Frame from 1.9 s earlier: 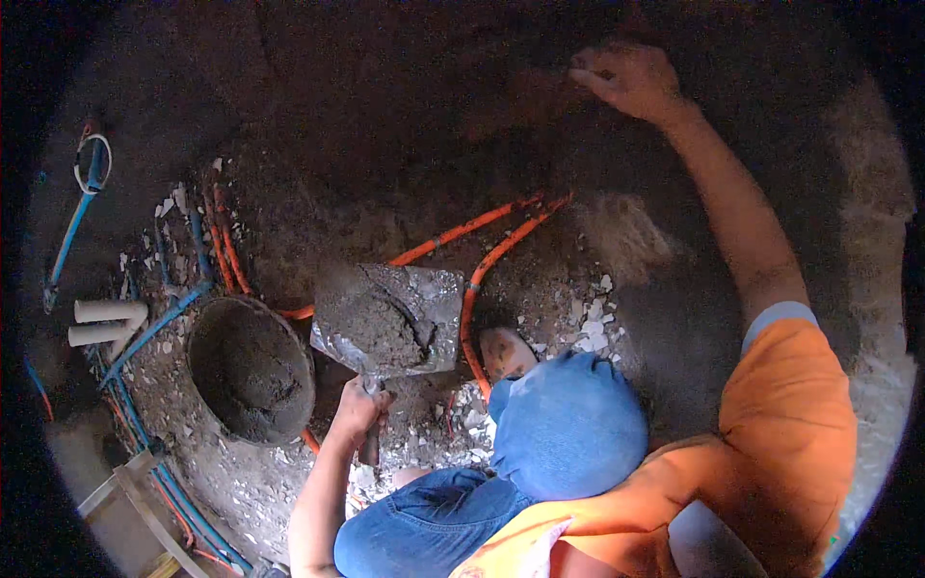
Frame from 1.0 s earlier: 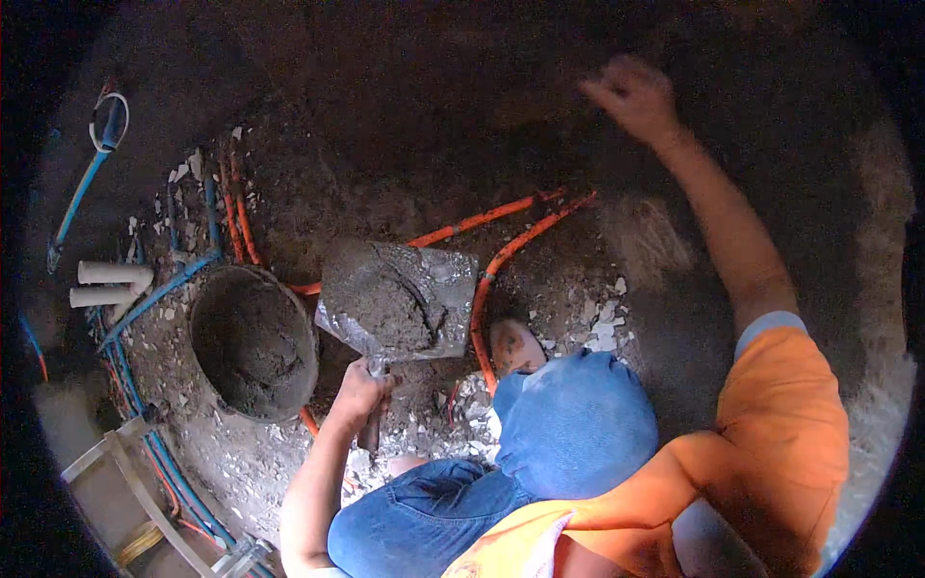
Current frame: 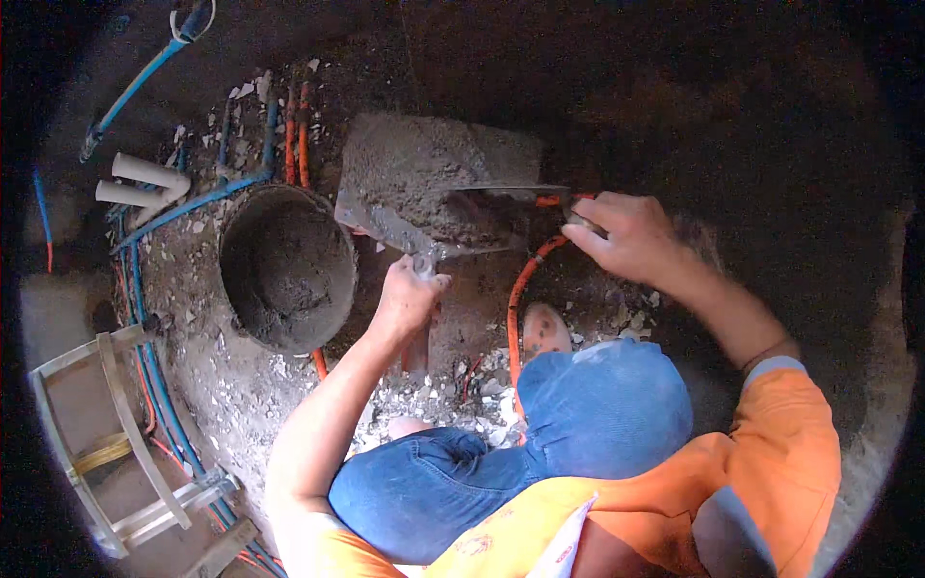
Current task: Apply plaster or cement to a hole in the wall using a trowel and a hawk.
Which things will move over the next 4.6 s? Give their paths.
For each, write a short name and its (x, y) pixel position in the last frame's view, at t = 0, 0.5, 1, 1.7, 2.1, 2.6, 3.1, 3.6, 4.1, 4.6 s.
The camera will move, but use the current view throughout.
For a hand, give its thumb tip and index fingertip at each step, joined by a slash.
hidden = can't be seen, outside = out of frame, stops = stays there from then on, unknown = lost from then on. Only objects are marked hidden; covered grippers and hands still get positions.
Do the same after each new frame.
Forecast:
square metal plastering hawk: (437, 191) (465, 275) (432, 260) (442, 253) (437, 251) (439, 253) (438, 259) (441, 261) (433, 260) (442, 255)
trowel with wooden handle: (532, 199) (563, 182) (564, 107) (606, 96) (550, 130) (564, 98) (521, 110) (470, 132) (578, 134) (593, 129)
left hand: (450, 281)/(436, 280) (431, 346)/(429, 336) (428, 334)/(418, 328) stops
right hand: (576, 233)/(585, 215) (607, 200)/(616, 188) (588, 127)/(592, 116) (622, 118)/(628, 104) (563, 151)/(569, 141) (581, 123)/(588, 105) (545, 133)/(546, 120) (487, 147)/(500, 148) (596, 149)/(604, 144) (617, 145)/(621, 137)

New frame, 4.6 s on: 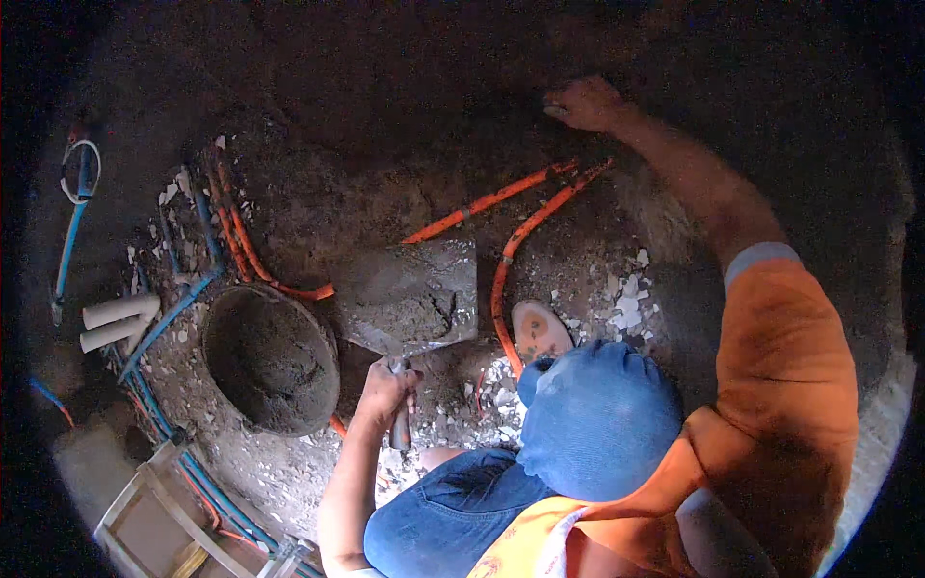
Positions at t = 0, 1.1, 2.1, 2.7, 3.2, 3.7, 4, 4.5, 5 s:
square metal plastering hawk: (406, 299) (404, 289) (393, 235) (457, 239) (407, 247) (405, 248) (405, 254) (410, 246) (412, 245)
trowel with wooden handle: (520, 107) (468, 6) (635, 259) (616, 150) (521, 157) (473, 146) (449, 154) (467, 144) (486, 129)
left hand: (418, 378)/(411, 378) (415, 366)/(407, 365) (416, 298)/(410, 304) (440, 314)/(444, 312) (387, 314)/(394, 314) (402, 314)/(403, 322) stops
right hand: (552, 118)/(555, 105) (517, 45)/(523, 24) (649, 332)/(659, 312) (641, 177)/(637, 177) (524, 201)/(525, 204) (452, 189)/(457, 178) (440, 153)/(447, 154) (455, 140)/(454, 141) (479, 132)/(470, 129)

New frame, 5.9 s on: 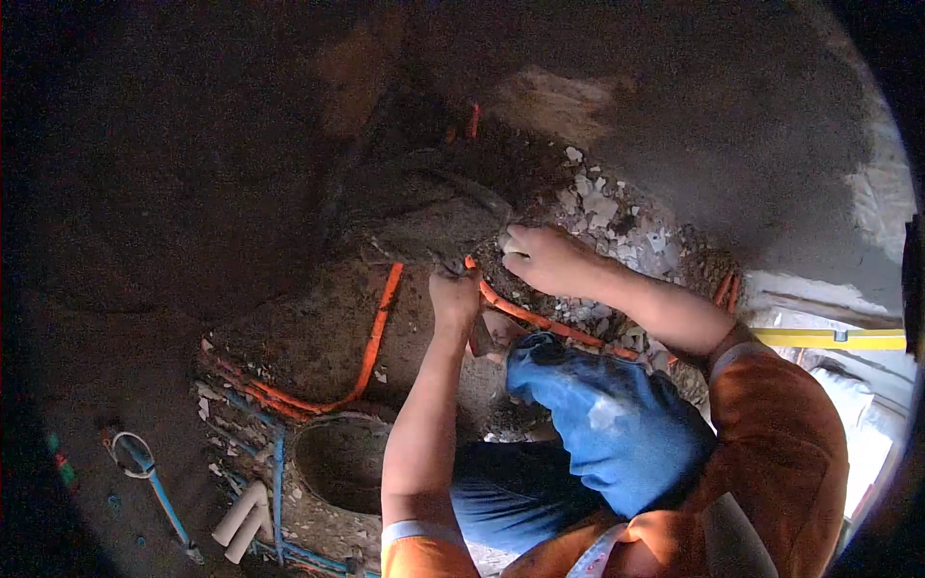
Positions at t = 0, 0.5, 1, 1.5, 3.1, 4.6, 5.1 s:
square metal plastering hawk: (419, 217) (441, 241) (428, 211) (378, 190) hidden (396, 204) (418, 177)
trowel with wooden handle: (480, 202) (519, 209) (520, 185) (526, 201) (339, 51) (474, 198) (489, 200)
left hand: (473, 271)/(471, 267) (476, 299)/(473, 293) (468, 269)/(459, 256) (463, 260)/(448, 243) (515, 333)/(516, 324) (468, 274)/(457, 258) (470, 267)/(449, 260)
right hand: (517, 254)/(520, 234) (566, 246)/(567, 218) (549, 210)/(549, 222) (536, 229)/(526, 263) (292, 79)/(292, 84) (463, 253)/(480, 269) (494, 258)/(515, 271)

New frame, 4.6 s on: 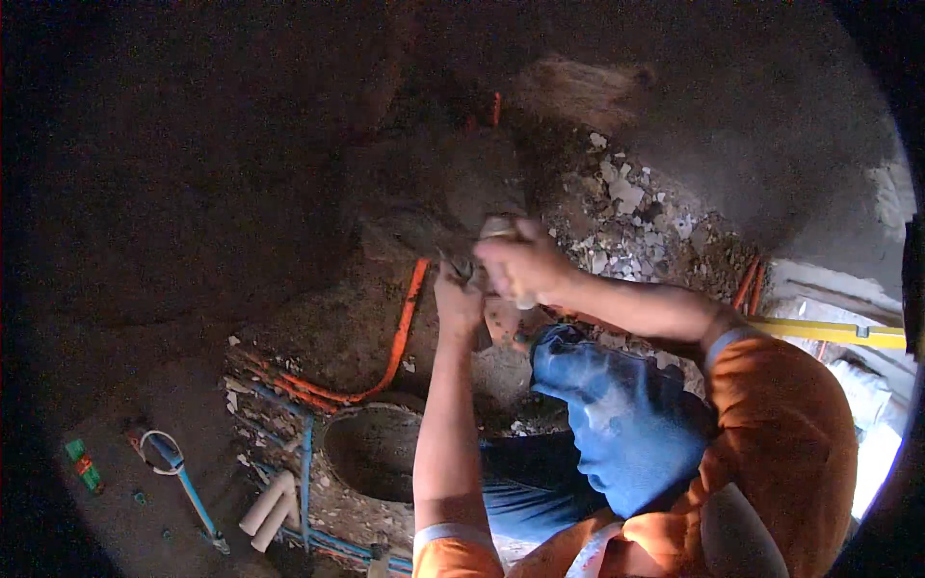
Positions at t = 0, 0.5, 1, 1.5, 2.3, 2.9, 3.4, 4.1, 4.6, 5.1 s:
square metal plastering hawk: (412, 202) (432, 175) (509, 259) (521, 237) (514, 236) (509, 279) (515, 238) (506, 258) (465, 270) (483, 276)
trowel with wooden handle: (488, 195) (503, 197) (403, 197) (338, 163) (335, 159) (358, 88) (357, 186) (380, 286) (417, 176) (403, 175)
left hand: (488, 268)/(476, 253) (489, 262)/(468, 255) (532, 329)/(516, 315) (532, 326)/(533, 311) (536, 324)/(533, 318) (541, 323)/(536, 322) (542, 322)/(537, 316) (525, 323)/(522, 308) (500, 317)/(493, 318) (506, 326)/(503, 321)
right hand: (479, 251)/(498, 266) (511, 256)/(533, 268) (403, 210)/(415, 226) (299, 211)/(307, 206) (309, 209)/(313, 218) (330, 119)/(332, 126) (329, 226)/(338, 238) (407, 326)/(423, 321) (412, 218)/(422, 196) (386, 211)/(401, 197)

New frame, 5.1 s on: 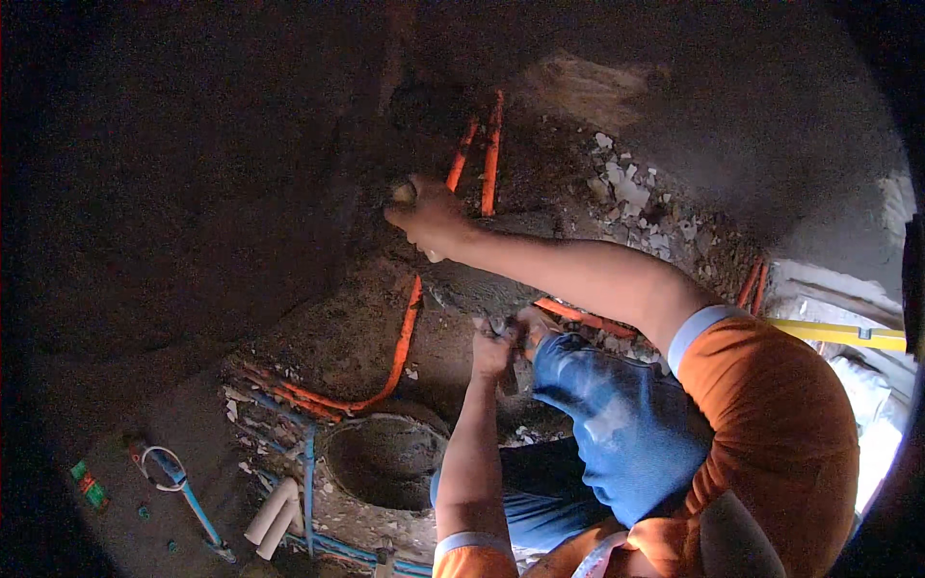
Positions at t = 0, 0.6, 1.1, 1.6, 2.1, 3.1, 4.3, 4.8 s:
square metal plastering hawk: (488, 277) (473, 263) (346, 420) (337, 513) (307, 518) (265, 518) (294, 525) (430, 313)
trowel with wooden handle: (408, 173) (538, 238) (558, 249) (453, 373) (399, 409) (391, 394) (385, 419) (450, 286)
round mortar bucket: (384, 461) (384, 461) (384, 461) (384, 461) (399, 446) (373, 444) (369, 468) (369, 468)
left hand: (512, 329)/(509, 323) (501, 330)/(498, 318) (399, 464)/(391, 467) (399, 517)/(398, 515) (386, 501)/(384, 502) (326, 487)/(328, 495) (353, 526)/(358, 532) (465, 360)/(461, 365)
right hand: (390, 212)/(406, 196) (563, 244)/(564, 258) (580, 271)/(586, 273) (480, 372)/(464, 356) (448, 409)/(441, 403) (434, 397)/(434, 390) (437, 406)/(438, 385) (506, 293)/(494, 271)

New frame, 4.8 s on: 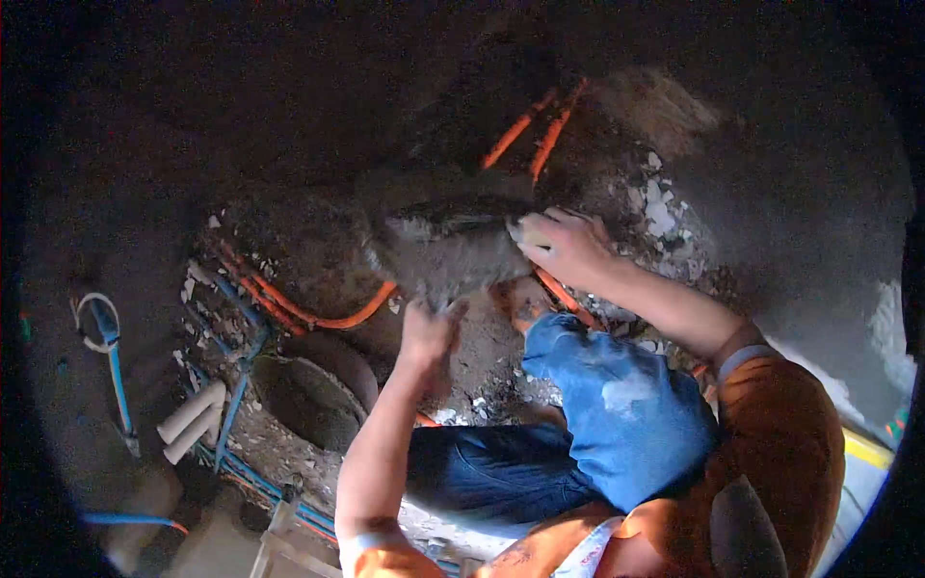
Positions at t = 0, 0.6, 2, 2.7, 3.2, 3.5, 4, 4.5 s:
square metal plastering hawk: (441, 249) (485, 176) (502, 256) (499, 258) (531, 241) (509, 254) (528, 228) (529, 220)
trowel with wooden handle: (480, 224) (529, 191) (473, 43) (469, 54) (474, 37) (466, 73) (406, 81) (419, 94)
left hand: (459, 307)/(453, 312) (500, 245)/(498, 237) (516, 302)/(502, 278) (504, 310)/(497, 287) (517, 301)/(502, 281) (520, 300)/(510, 293) (516, 305)/(510, 294) (523, 296)/(510, 286)
right hand: (531, 251)/(529, 225) (578, 209)/(558, 240) (450, 43)/(448, 43) (451, 67)/(450, 72) (429, 66)/(433, 73) (438, 90)/(438, 96) (377, 127)/(384, 132) (390, 115)/(388, 123)

